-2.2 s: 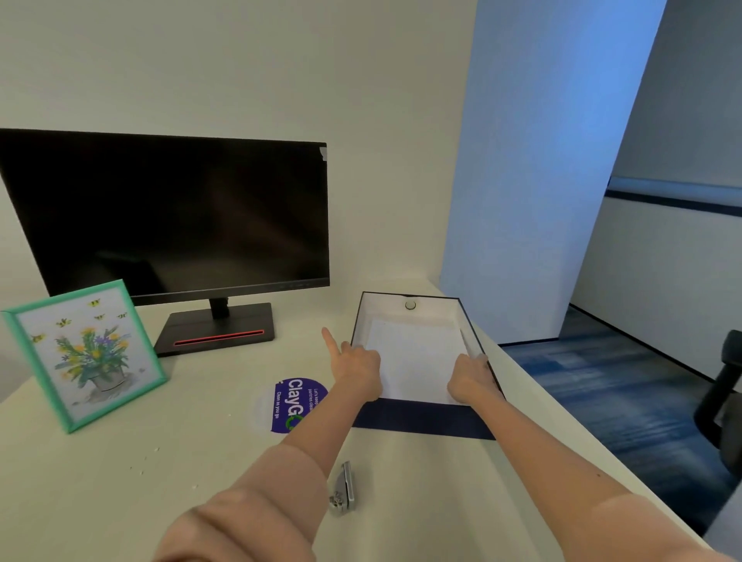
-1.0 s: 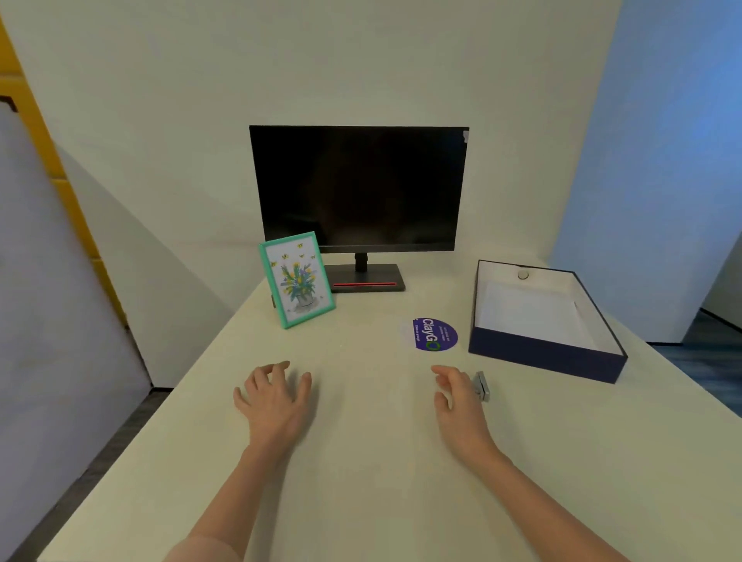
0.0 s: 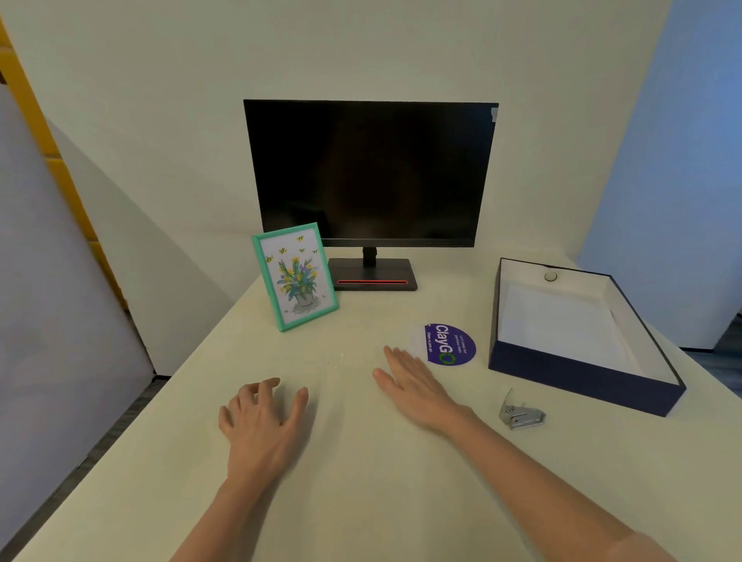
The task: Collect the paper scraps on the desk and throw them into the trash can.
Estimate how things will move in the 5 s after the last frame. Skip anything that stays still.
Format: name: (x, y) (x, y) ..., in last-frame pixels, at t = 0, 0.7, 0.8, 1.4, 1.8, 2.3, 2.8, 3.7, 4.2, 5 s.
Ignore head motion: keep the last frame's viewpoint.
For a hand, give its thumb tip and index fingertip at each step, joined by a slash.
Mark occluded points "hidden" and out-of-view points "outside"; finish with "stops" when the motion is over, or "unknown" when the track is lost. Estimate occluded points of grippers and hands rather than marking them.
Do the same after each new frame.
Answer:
left hand: (299, 388)/(281, 379) (386, 320)/(370, 308) (394, 322)/(385, 311) (370, 371)/(380, 376) (341, 359)/(338, 343) (356, 402)/(369, 385) (329, 377)/(329, 355) (329, 386)/(334, 375) (322, 388)/(331, 379) (342, 400)/(342, 401)
right hand: (377, 370)/(386, 346) (420, 352)/(420, 332) (421, 352)/(420, 332) (417, 347)/(411, 334) (386, 347)/(382, 336) (402, 392)/(377, 385) (388, 380)/(365, 377) (415, 410)/(410, 406) (382, 404)/(387, 407) (392, 393)/(398, 406)

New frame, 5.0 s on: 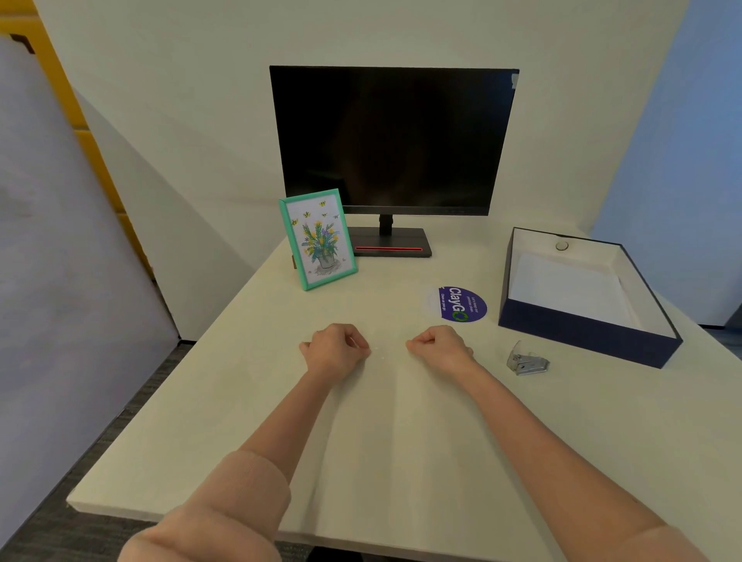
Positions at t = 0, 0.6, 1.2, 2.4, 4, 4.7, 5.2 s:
left hand: (364, 347)/(364, 348) (362, 341)/(361, 343) (365, 344)/(359, 344) (495, 305)/(490, 306) outside unknown
right hand: (409, 342)/(415, 352) (409, 340)/(413, 345) (400, 344)/(408, 351) (524, 322)/(525, 332) outside outside unknown

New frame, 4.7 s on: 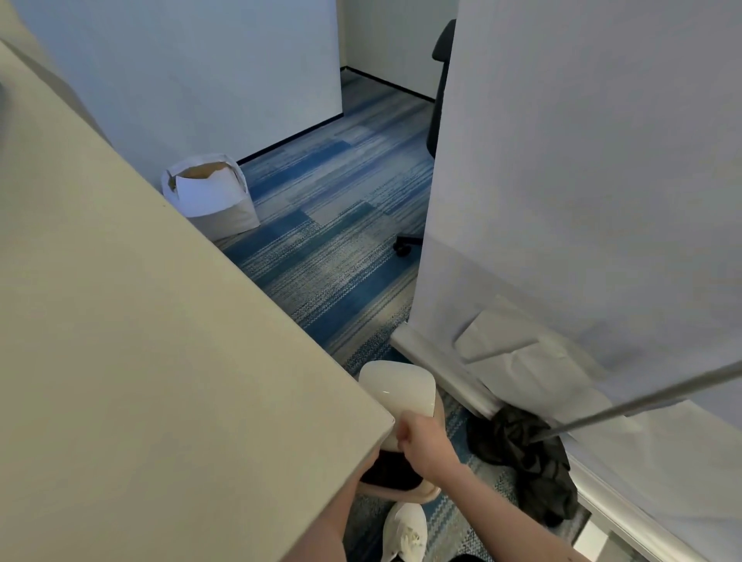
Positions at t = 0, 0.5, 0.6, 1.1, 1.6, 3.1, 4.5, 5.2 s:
white swing lid of trash can: (397, 402) (397, 422) (397, 427) (398, 453) (398, 453) hidden hidden hidden

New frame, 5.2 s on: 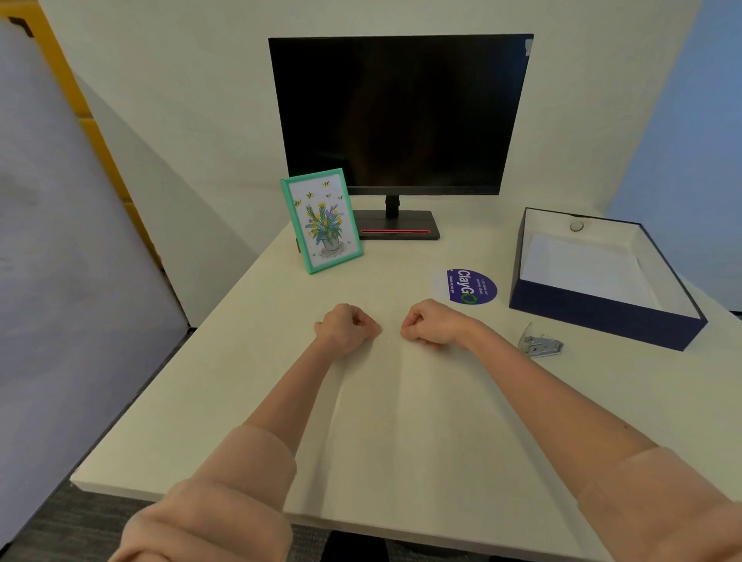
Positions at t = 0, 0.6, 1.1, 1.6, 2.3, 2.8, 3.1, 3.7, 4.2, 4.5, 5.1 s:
left hand: (380, 328)/(374, 329) (371, 339)/(369, 335) (375, 340)/(368, 328) (372, 342)/(371, 334) (391, 341)/(387, 339) (392, 340)/(386, 333) (392, 337)/(390, 333) (322, 304)/(317, 309) (424, 319)/(421, 322) (645, 327)/(637, 328) outside
right hand: (406, 334)/(407, 336) (403, 332)/(404, 332) (392, 343)/(393, 335) (399, 339)/(401, 338) (411, 336)/(411, 340) (410, 339)/(411, 342) (409, 339)/(412, 343) (417, 321)/(416, 323) (513, 299)/(513, 303) (713, 344)/(714, 349) outside

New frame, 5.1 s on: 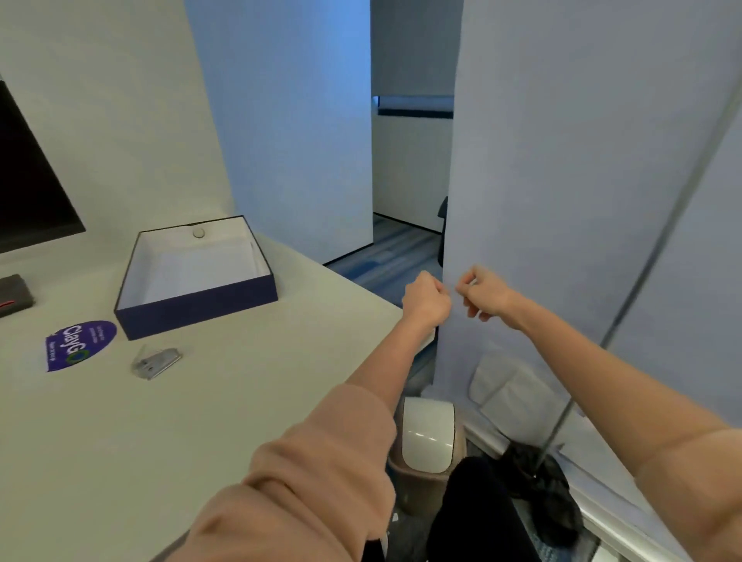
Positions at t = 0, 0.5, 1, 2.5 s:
white swing lid of trash can: (428, 435) (428, 435) (428, 435) (430, 405)
left hand: (439, 297)/(442, 299) (450, 375)/(448, 378) (421, 417)/(426, 420) (421, 417)/(416, 418)
right hand: (461, 285)/(462, 292) (471, 357)/(475, 357) (438, 426)/(440, 426) (433, 423)/(438, 424)

